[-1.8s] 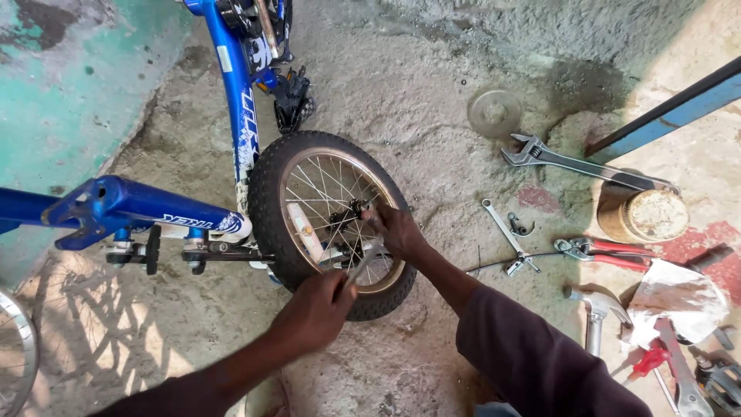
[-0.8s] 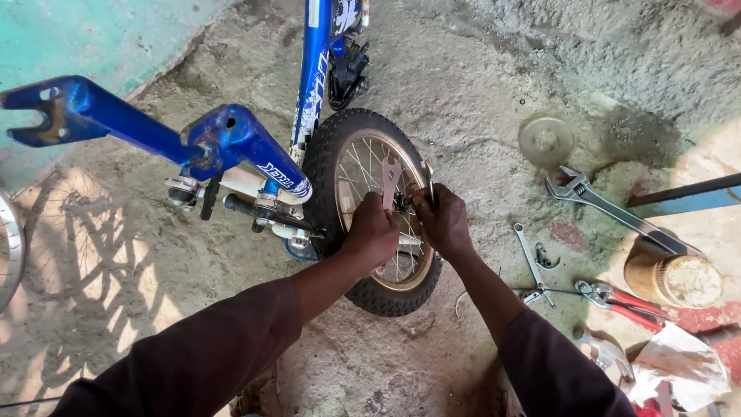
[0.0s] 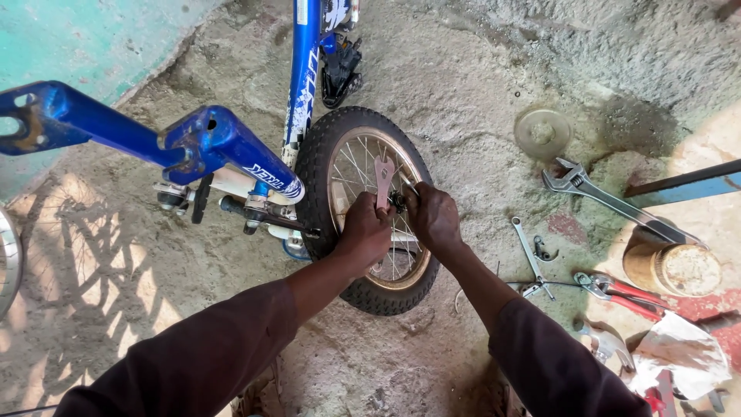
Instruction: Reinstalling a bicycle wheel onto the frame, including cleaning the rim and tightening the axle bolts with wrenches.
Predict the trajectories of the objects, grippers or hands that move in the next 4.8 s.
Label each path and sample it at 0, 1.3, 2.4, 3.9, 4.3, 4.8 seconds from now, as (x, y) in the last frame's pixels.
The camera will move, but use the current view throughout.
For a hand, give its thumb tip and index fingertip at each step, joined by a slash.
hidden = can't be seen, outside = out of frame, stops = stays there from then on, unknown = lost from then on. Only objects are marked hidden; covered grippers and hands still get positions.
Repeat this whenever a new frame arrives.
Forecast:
small detached bicycle wheel: (368, 211) (368, 211) (376, 204) (469, 170) (476, 173) (464, 175)
blue-handled cone wrench: (383, 191) (461, 246) (456, 235) stops
silver combination wrench: (411, 188) (475, 253) stops
left hand: (382, 211)/(383, 209) (419, 249)/(418, 231) (434, 239)/(437, 231) (422, 175)/(426, 160) (422, 171)/(429, 175) (418, 160)/(423, 168)
right hand: (402, 192)/(411, 201) (468, 238)/(476, 233) (439, 254)/(423, 272) (466, 258)/(445, 264) (434, 229)/(417, 239) (430, 215)/(418, 227)

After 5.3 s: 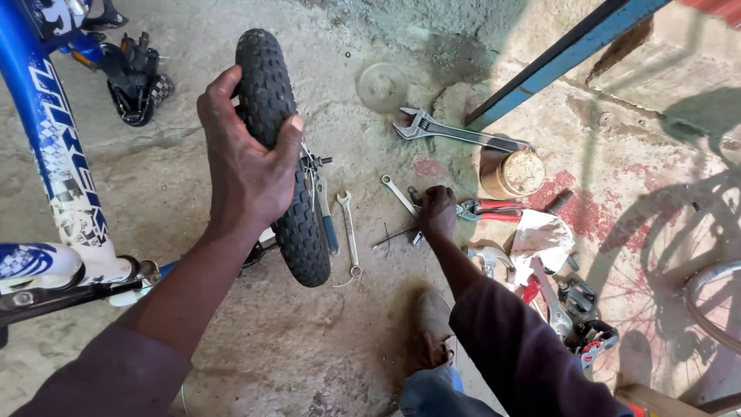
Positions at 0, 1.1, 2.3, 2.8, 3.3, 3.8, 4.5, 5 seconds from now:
small detached bicycle wheel: (284, 160) (264, 165) (258, 164) (261, 171) stops
left hand: (295, 121)/(237, 72) (260, 115)/(203, 72) (227, 95)/(201, 77) (234, 100)/(207, 80) (234, 100)/(202, 79) (234, 101)/(201, 79) (236, 103)/(205, 81) (240, 106)/(206, 83)
right hand: (426, 198)/(430, 194) (327, 162)/(324, 153) (419, 198)/(426, 197) (322, 160)/(318, 147) (320, 158)/(319, 157) (319, 158)/(317, 156) (326, 145)/(324, 175) (336, 170)/(324, 157)

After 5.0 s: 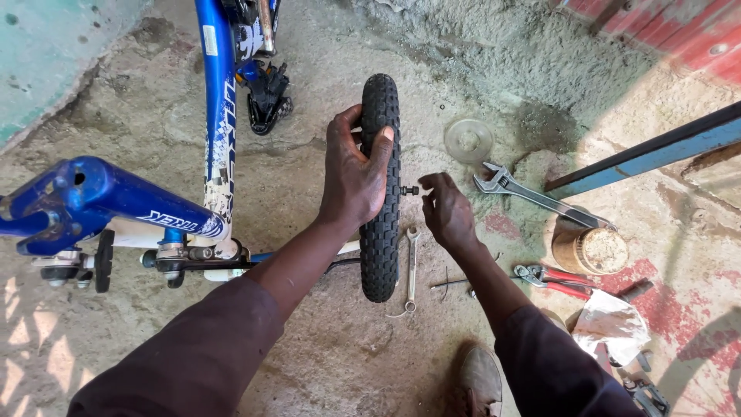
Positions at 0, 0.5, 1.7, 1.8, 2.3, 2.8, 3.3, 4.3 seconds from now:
small detached bicycle wheel: (381, 188) (385, 186) (385, 198) (407, 200) (429, 177) (440, 161) (438, 160) (392, 152)
round tan grease jar: (592, 251) (592, 251) (592, 251) (592, 251) (592, 251) (596, 250) (557, 247) (440, 195)
small axle nut: (415, 190) (416, 190) hidden hidden (376, 182) (386, 162) hidden hidden
left hand: (388, 131)/(362, 108) (392, 132)/(366, 108) (365, 143)/(352, 121) (384, 166)/(378, 141) (441, 245)/(412, 192) (449, 212)/(423, 169) (446, 198)/(421, 163) (396, 180)/(379, 161)
right hand: (427, 202)/(419, 189) (416, 208)/(418, 188) (421, 197)/(413, 184) (410, 215)/(416, 186) (467, 190)/(437, 191) (555, 227)/(561, 219) (528, 249)/(548, 218) (488, 209)/(517, 178)

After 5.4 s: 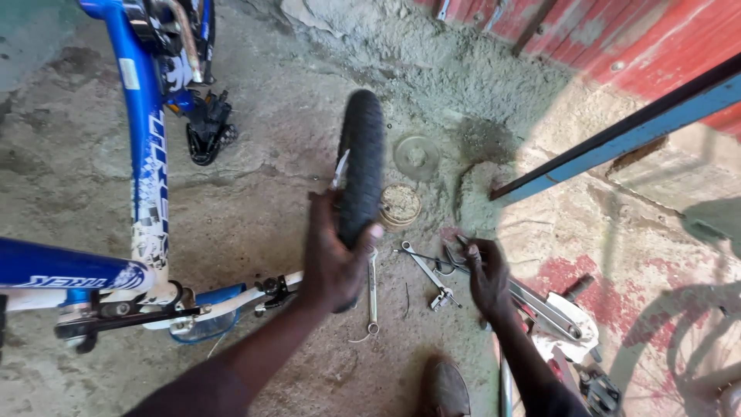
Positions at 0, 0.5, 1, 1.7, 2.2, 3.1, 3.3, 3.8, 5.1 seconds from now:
small detached bicycle wheel: (358, 191) (397, 181) (558, 128) (533, 177) (543, 192) stops
large adjustable wrench: (515, 292) (527, 310) stops
blue Trek bicycle frame: (148, 156) (148, 156) (148, 156) (148, 156) (148, 156) (137, 147) (134, 150) (117, 167) (123, 214)
left hand: (383, 228)/(356, 197) (402, 300)/(387, 247) (496, 260)/(491, 195) (422, 323)/(407, 295) (351, 361)/(341, 323) (80, 359)/(56, 303) (83, 355)/(59, 307) (58, 347)/(49, 329) outside
right hand: (471, 250)/(473, 244) (419, 222)/(430, 208) (526, 179)/(556, 173) (533, 240)/(552, 247) (413, 244)/(400, 225) outside outside outside (175, 167)/(200, 169)

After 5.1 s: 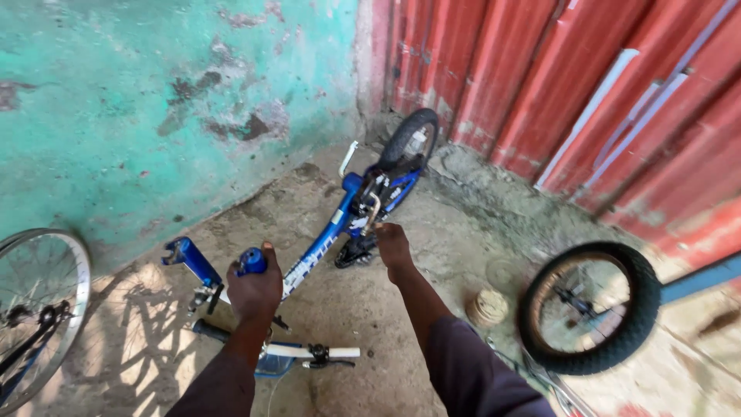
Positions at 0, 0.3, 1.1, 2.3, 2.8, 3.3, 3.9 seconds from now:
blue Trek bicycle frame: (321, 246) (317, 244) (302, 277) (294, 286) (285, 275) (270, 278) (416, 227)
left hand: (270, 241)/(241, 265) (264, 245)/(239, 271) (215, 248)/(213, 262) (161, 258)/(126, 252) (168, 258)/(172, 250) (272, 320)/(250, 333) (503, 376)/(505, 359)
right hand: (380, 225)/(381, 231) (379, 208)/(367, 216) (366, 240)/(365, 243) (478, 250)/(437, 239) (436, 250)/(425, 259) (490, 306)/(485, 303) (529, 374)/(521, 370)

